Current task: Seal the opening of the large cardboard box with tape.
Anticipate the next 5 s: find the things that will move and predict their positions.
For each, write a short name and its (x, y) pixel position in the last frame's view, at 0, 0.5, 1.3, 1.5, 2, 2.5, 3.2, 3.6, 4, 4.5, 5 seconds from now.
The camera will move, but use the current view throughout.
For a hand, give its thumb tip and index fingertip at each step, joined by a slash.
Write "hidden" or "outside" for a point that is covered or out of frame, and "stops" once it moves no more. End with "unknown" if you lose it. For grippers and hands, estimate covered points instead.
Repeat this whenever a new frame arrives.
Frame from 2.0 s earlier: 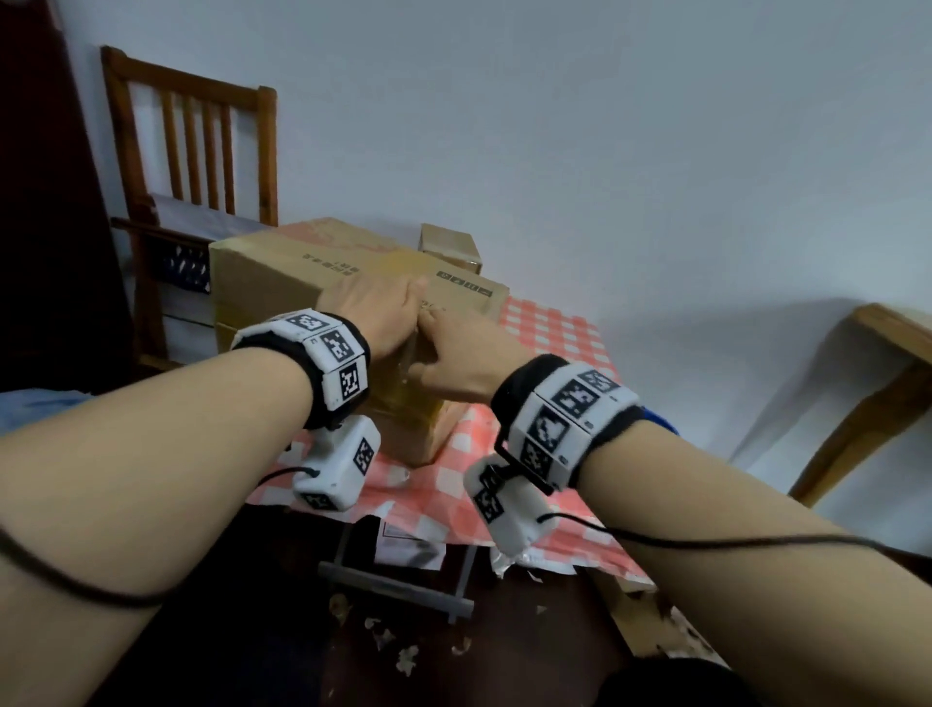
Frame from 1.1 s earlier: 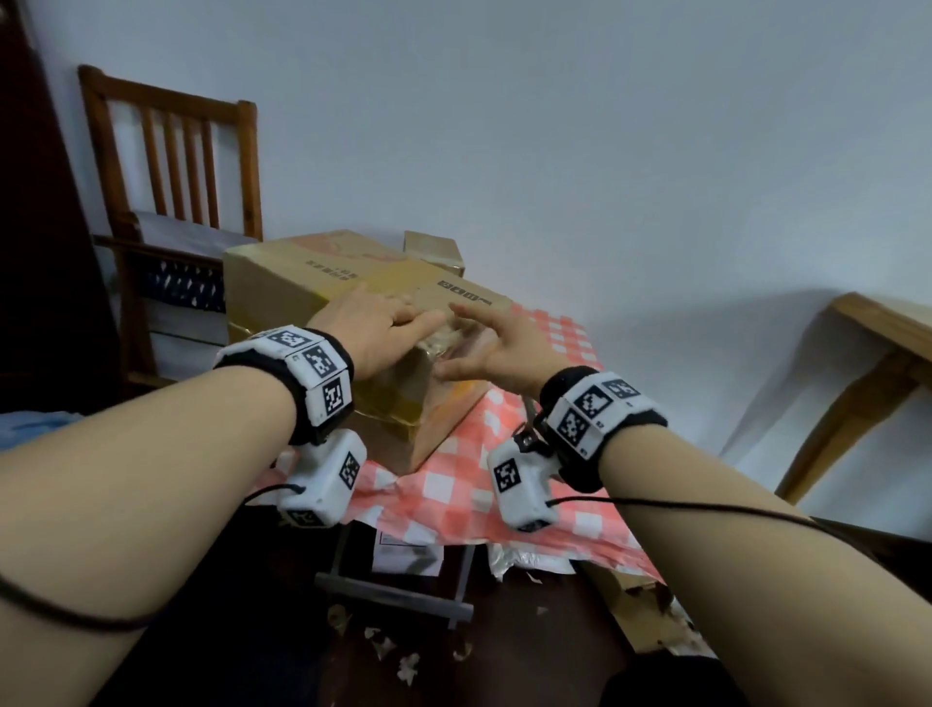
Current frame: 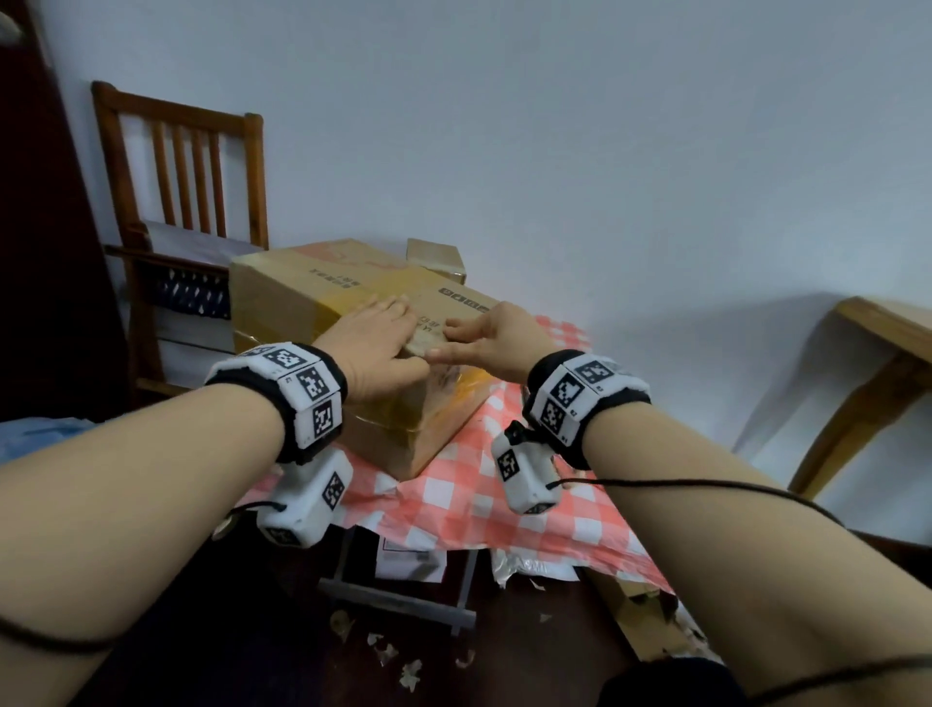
large cardboard box: (367, 338) (372, 347) (391, 313) (395, 288) (401, 340) (396, 349) (416, 348) (409, 354) stops
left hand: (435, 363)/(421, 305) (258, 317)/(222, 293) (246, 300)/(269, 258) (266, 258)/(265, 211) (275, 283)/(282, 260) (238, 328)/(278, 325) (317, 284)/(283, 245) (273, 302)/(279, 283) (272, 309)/(281, 308) (271, 308)/(263, 297) (280, 316)/(274, 306)
right hand: (428, 355)/(446, 345) (372, 384)/(430, 306) (478, 317)/(483, 318) (492, 312)/(493, 311) (521, 312)/(518, 300) (468, 353)/(486, 354) (494, 356)/(504, 347) (358, 310)/(380, 268) (363, 316)/(384, 287) (365, 320)/(386, 293) (400, 279)/(415, 271)

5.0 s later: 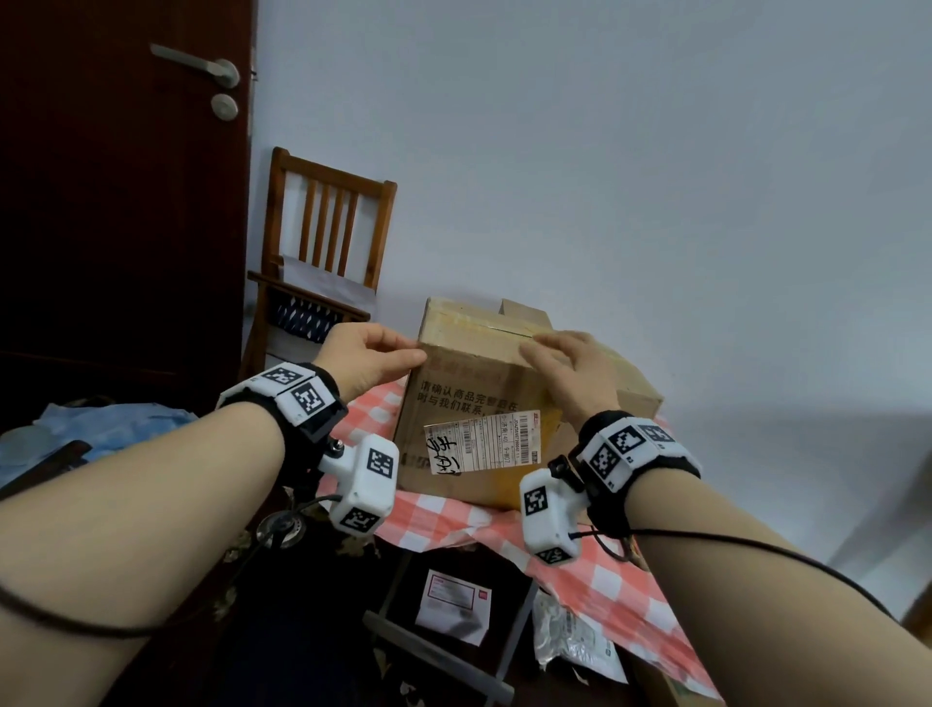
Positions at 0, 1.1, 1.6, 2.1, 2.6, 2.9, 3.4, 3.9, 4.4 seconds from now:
metal scissors: hidden (612, 502) (670, 468) (574, 346) (501, 308) (473, 301) (447, 298) (440, 303) (437, 305)
left hand: (420, 359)/(414, 350) (407, 348)/(409, 348) (410, 347)/(410, 338) (407, 349)/(412, 351) stops
right hand: (524, 343)/(533, 336) (632, 532)/(628, 526) (660, 479)/(662, 505) (565, 373)/(591, 359) (500, 336)/(498, 278) (482, 327)/(468, 269) (450, 269)/(450, 251) (450, 277)/(456, 258) (447, 270)/(452, 258)

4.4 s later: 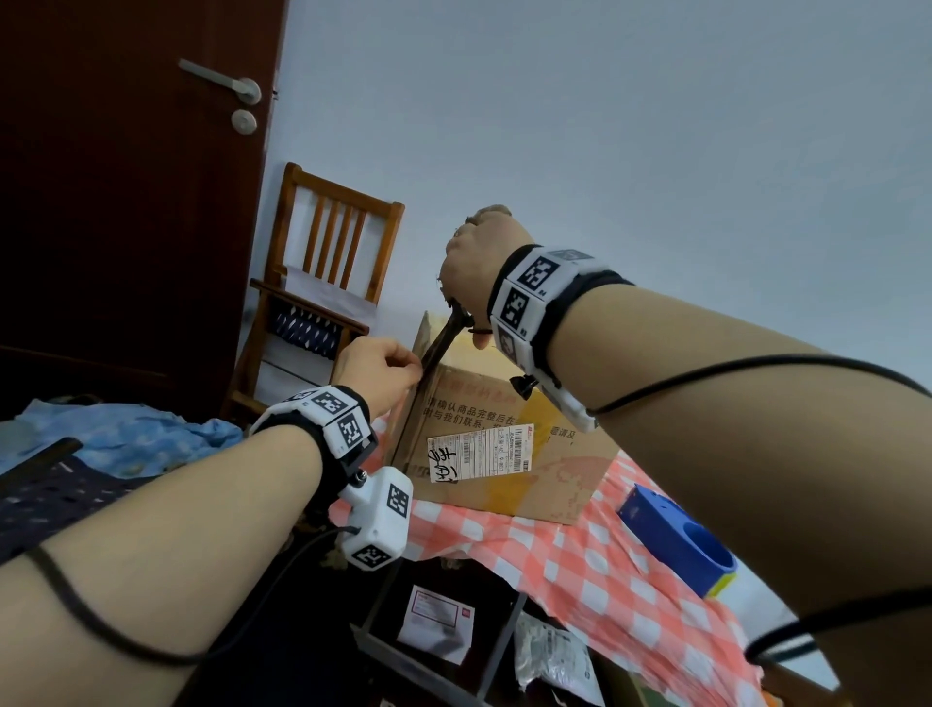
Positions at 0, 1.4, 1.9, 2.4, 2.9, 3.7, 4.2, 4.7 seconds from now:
large cardboard box: (505, 426) (505, 426) (505, 426) (505, 426) (520, 424) (520, 417) (530, 378) (510, 429)
metal scissors: (453, 325) (536, 333) (587, 453) (627, 545) (619, 582) stops
left hand: (417, 364)/(421, 364) (435, 373)/(442, 354) (585, 469)/(576, 470) (558, 533)/(552, 528) (488, 511)/(480, 499) (445, 423)/(436, 394) (447, 373)/(457, 343) (418, 381)/(423, 379)
right hand: (465, 293)/(470, 283) (547, 352)/(567, 347) unknown

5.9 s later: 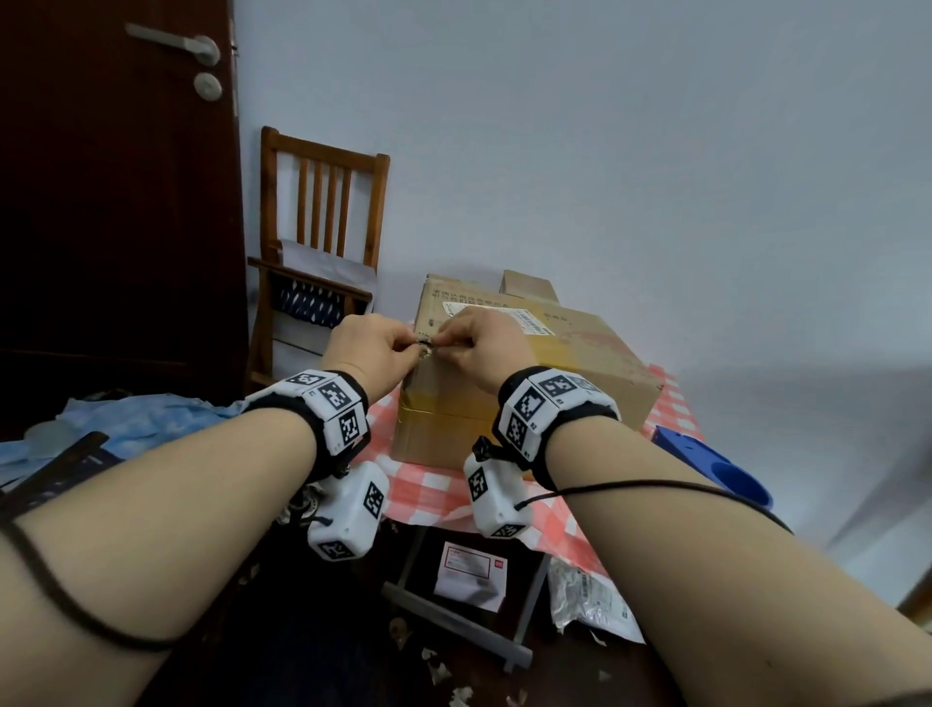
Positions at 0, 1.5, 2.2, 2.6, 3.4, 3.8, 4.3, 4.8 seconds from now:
left hand: (421, 339)/(418, 335) (439, 346)/(433, 313) (441, 352)/(438, 315) (473, 336)/(449, 317) (444, 329)/(440, 317) (440, 333)/(434, 335) (436, 368)/(445, 335) (432, 371)/(435, 340)
right hand: (437, 346)/(429, 342) (437, 353)/(435, 319) (464, 362)/(461, 303) (558, 390)/(554, 346) (455, 340)/(459, 333) (459, 347)/(460, 330) (433, 355)/(430, 345) (426, 354)/(430, 335)

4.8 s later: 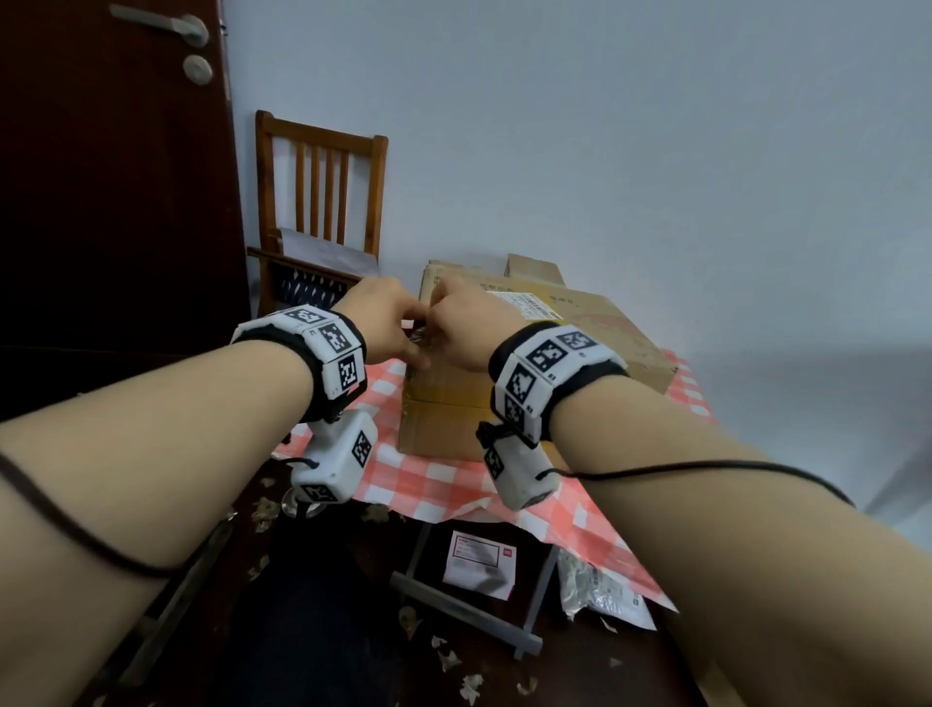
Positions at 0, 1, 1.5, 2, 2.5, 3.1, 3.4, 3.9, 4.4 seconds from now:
blue tape dispenser: (728, 461) (728, 461) (728, 461) (728, 461) (728, 461) (728, 461) (728, 461) (710, 457) (708, 461)
left hand: (431, 361)/(434, 329) (428, 348)/(429, 321) (430, 348)/(417, 323) (429, 346)/(421, 320) (435, 338)/(432, 335) (424, 330)/(418, 335) (501, 332)/(503, 324) (686, 441)/(681, 443) (681, 478)/(672, 493)
right hand: (423, 344)/(428, 323) (431, 337)/(438, 323) (427, 337)/(436, 322) (442, 344)/(437, 319) (435, 339)/(426, 324) (445, 348)/(432, 323) (536, 372)/(517, 317) (752, 485)/(731, 475) (739, 483)/(739, 494)

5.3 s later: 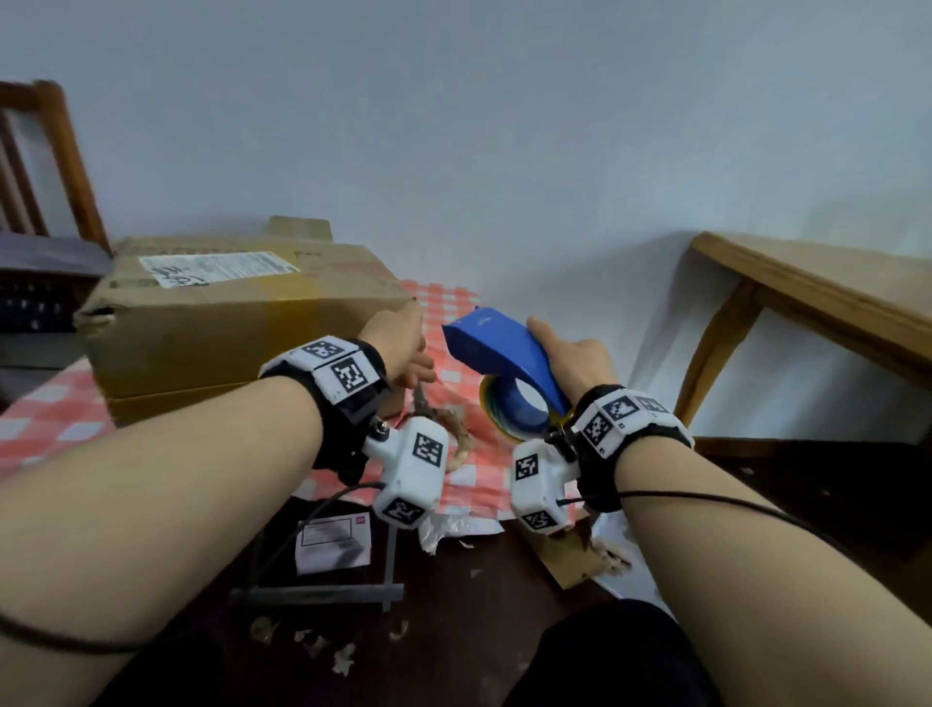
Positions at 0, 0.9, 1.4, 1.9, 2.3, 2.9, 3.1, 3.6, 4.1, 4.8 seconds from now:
blue tape dispenser: (507, 364) (466, 356) (470, 343) (458, 330) (459, 329) (474, 339) (472, 341) (476, 342) (470, 341) (503, 367)
left hand: (417, 316)/(431, 354) (401, 326)/(411, 360) (381, 359)/(416, 345) (376, 340)/(402, 340) (386, 345)/(403, 345) (365, 332)/(379, 332) (398, 309)/(396, 347) (407, 315)/(398, 310) (410, 281)/(405, 300) (379, 281)/(383, 287)
right hand: (528, 319)/(541, 366) (479, 306)/(512, 355) (485, 298)/(498, 351) (476, 285)/(479, 340) (479, 283)/(479, 340) (485, 291)/(499, 341) (476, 288)/(498, 336) (476, 301)/(497, 351) (478, 296)/(522, 352) (502, 324)/(540, 374)

